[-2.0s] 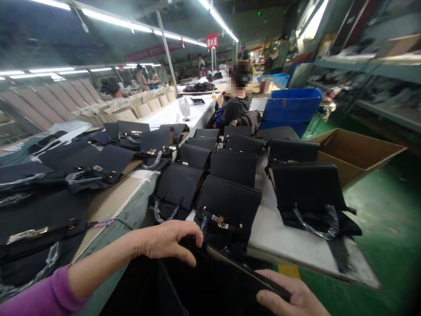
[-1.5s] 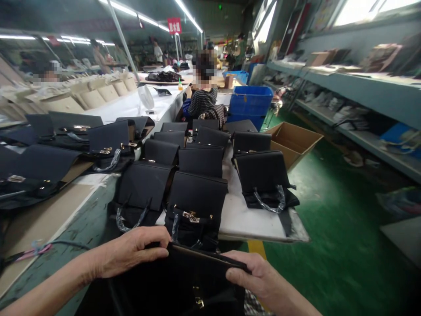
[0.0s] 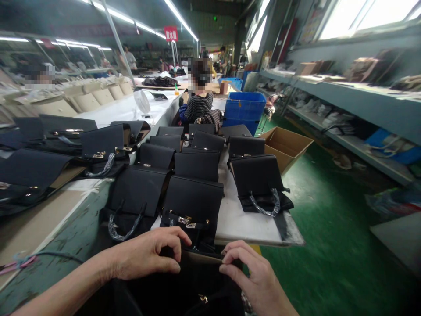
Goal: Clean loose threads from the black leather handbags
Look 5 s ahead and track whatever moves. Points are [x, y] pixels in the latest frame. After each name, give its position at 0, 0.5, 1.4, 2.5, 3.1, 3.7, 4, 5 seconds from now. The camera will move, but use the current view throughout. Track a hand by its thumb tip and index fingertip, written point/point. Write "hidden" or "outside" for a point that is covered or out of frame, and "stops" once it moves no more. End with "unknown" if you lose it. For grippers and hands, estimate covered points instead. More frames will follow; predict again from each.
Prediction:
black leather handbag: [185, 288] [184, 287] [184, 287] [173, 285] [173, 293] [148, 287] stops
left hand: [178, 271]/[177, 268] [178, 261]/[171, 263] [175, 263]/[169, 264] [167, 249]/[165, 252] [167, 254]/[166, 256] [149, 253]/[144, 254] [148, 251]/[145, 252] [144, 258]/[142, 255]
right hand: [223, 264]/[226, 268] [221, 259]/[224, 267] [216, 260]/[209, 258] [216, 261]/[214, 264] [177, 255]/[183, 267] [175, 249]/[178, 265] [175, 250]/[180, 268] [161, 252]/[168, 256]

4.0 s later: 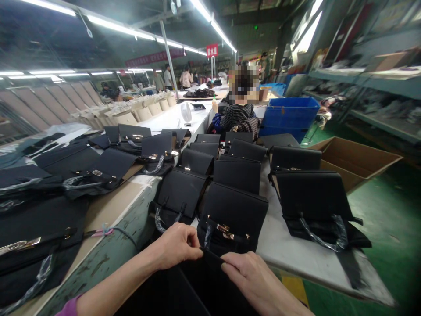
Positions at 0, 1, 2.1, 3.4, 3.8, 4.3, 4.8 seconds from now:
black leather handbag: [201, 290] [200, 291] [200, 293] [198, 291] [196, 287] [193, 282] [192, 286]
left hand: [199, 253]/[196, 253] [197, 259]/[194, 255] [194, 256]/[197, 260] [183, 264]/[186, 253] [182, 259]/[184, 252] [187, 252]/[184, 242] [189, 253]/[188, 246]
right hand: [226, 261]/[231, 281] [212, 258]/[221, 264] [203, 262]/[210, 273] [203, 253]/[198, 258] [200, 261]/[199, 259] [198, 250]/[197, 248] [203, 247]/[199, 250]

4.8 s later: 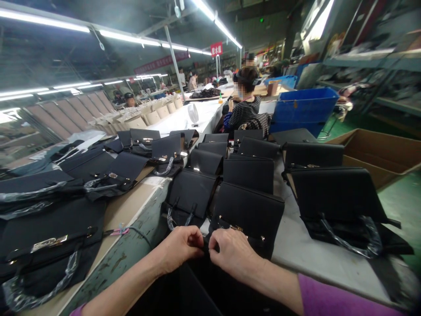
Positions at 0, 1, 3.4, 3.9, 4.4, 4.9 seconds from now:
black leather handbag: [207, 290] [210, 290] [228, 313] [218, 298] stops
left hand: [202, 255]/[201, 248] [209, 249]/[211, 251] outside [185, 308]/[196, 260] [224, 271]/[228, 273] [223, 272]/[223, 260]
right hand: [216, 250]/[212, 253] [222, 251]/[216, 246] [231, 276]/[228, 257] [227, 265]/[227, 259] [229, 269]/[226, 259] [228, 258]/[226, 260]

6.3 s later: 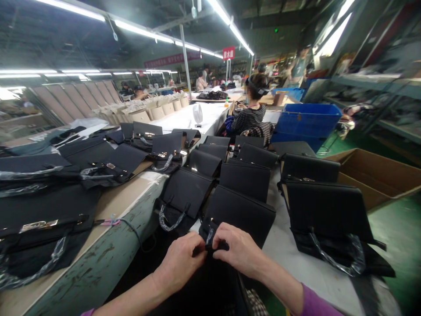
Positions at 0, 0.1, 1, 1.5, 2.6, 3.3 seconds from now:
left hand: [202, 252]/[204, 256] [203, 251]/[204, 256] [204, 249]/[202, 254] [203, 249]/[201, 254] [204, 266]/[206, 263] [206, 263]/[211, 263]
right hand: [217, 255]/[216, 250] [217, 252]/[216, 251] [219, 245]/[218, 247] [217, 250]/[216, 248] [219, 258]/[216, 261] [211, 272]/[207, 255]

